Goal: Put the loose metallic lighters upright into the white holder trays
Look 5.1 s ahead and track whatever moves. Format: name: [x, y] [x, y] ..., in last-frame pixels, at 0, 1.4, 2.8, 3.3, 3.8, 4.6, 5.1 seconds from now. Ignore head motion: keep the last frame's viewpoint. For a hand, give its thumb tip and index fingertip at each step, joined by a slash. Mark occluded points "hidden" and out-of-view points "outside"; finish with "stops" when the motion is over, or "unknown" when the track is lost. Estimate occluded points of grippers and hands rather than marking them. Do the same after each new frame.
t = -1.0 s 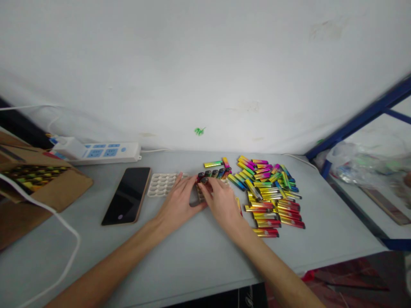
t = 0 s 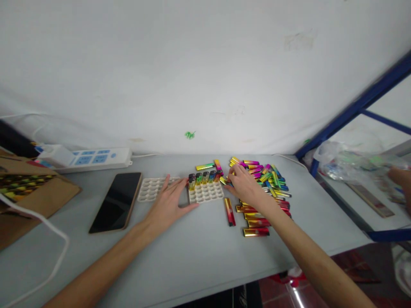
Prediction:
blue and gold lighter: [227, 182] [223, 180] [211, 184] [201, 185] [198, 184] stops
right hand: [225, 184]/[227, 181] [216, 177]/[221, 190] [207, 186]/[207, 185] [196, 188]/[197, 185] [195, 188]/[198, 186] [201, 188]/[202, 189] [198, 188]/[195, 176]

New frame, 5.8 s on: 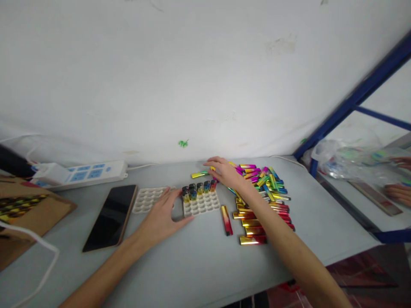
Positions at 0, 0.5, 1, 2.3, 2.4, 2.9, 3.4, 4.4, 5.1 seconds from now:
green and gold lighter: [200, 174] [213, 173] [230, 168] [221, 187] [220, 187] [207, 194] [203, 193] stops
right hand: [209, 172]/[203, 168] [215, 173]/[214, 173] [231, 166]/[230, 169] [212, 184]/[220, 198] [210, 185]/[217, 197] [204, 193]/[206, 194] [203, 194]/[202, 192] [217, 180]/[220, 188] [224, 175]/[222, 170]

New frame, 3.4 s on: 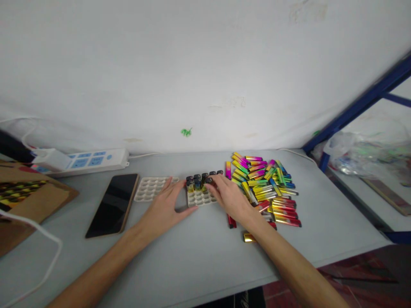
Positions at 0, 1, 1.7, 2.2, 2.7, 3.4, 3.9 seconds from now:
magenta and gold lighter: [228, 169] [228, 169] [227, 165] [237, 168] [228, 180] [228, 183] [227, 184]
right hand: [207, 185]/[206, 183] [222, 172]/[224, 180] [228, 166]/[227, 161] [239, 161]/[235, 158] [230, 164]/[227, 188] [225, 173]/[229, 191] [222, 170]/[226, 191]

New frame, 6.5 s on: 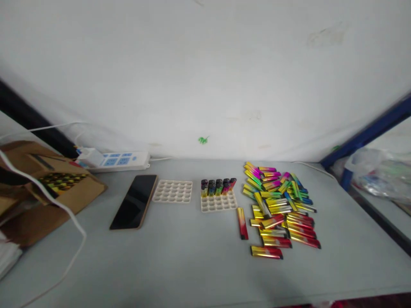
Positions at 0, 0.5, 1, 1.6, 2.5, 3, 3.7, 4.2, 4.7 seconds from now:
silver and gold lighter: [261, 204] [261, 204] [261, 204] [261, 204] [257, 176] [249, 186] [248, 189] [250, 176] [237, 186]

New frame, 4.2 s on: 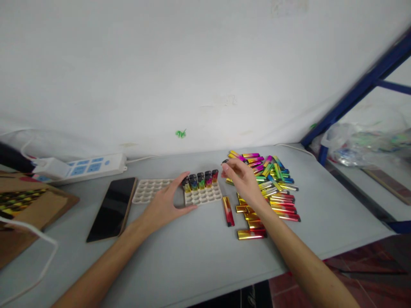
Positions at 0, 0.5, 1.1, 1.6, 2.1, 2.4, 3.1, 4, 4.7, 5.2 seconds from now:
silver and gold lighter: [227, 166] [217, 177] stops
magenta and gold lighter: hidden hidden [236, 161] [236, 161] [232, 171] [235, 171] [234, 165] [188, 199] [176, 202] [174, 195]
left hand: [194, 204]/[188, 173] [193, 204]/[188, 173] [193, 204]/[188, 172] [193, 203]/[187, 173] [193, 203]/[187, 173] [194, 203]/[187, 173] [195, 202]/[186, 171] [196, 196]/[193, 211] [188, 194]/[180, 211] [186, 189]/[183, 191]
right hand: [224, 165]/[223, 169] [217, 175]/[221, 181] [214, 183]/[217, 181] [232, 164]/[231, 156] [230, 175]/[230, 168] [230, 174]/[229, 167] [229, 167]/[230, 163] [185, 214]/[191, 199] [215, 183]/[218, 167] [209, 201]/[213, 160]

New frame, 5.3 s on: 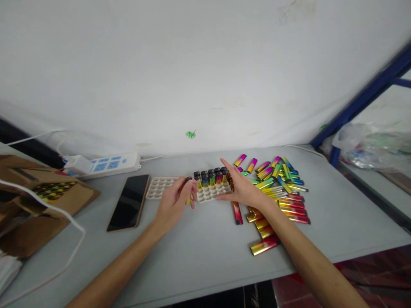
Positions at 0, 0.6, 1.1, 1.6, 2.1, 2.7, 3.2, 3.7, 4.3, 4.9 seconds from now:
magenta and gold lighter: [189, 192] [193, 186] [195, 183] [196, 187] [199, 183] stops
magenta and gold lighter: [240, 161] [240, 161] [240, 161] [240, 161] [240, 161] [241, 157] [221, 189] [198, 198] [191, 199] [189, 189]
left hand: [193, 182]/[195, 185] [197, 188]/[196, 181] [194, 187]/[193, 184] [196, 191]/[196, 186] [197, 188]/[200, 179] [196, 188]/[200, 176] [193, 194]/[201, 196] [202, 189]/[202, 206] [201, 195]/[190, 208] [197, 188]/[198, 190]
right hand: [218, 199]/[221, 159] [217, 200]/[220, 159] [216, 200]/[218, 159] [217, 199]/[218, 159] [245, 161]/[236, 153] [243, 160]/[238, 156] [223, 184]/[222, 176] [213, 184]/[205, 178] [232, 166]/[230, 166] [222, 189]/[222, 164]

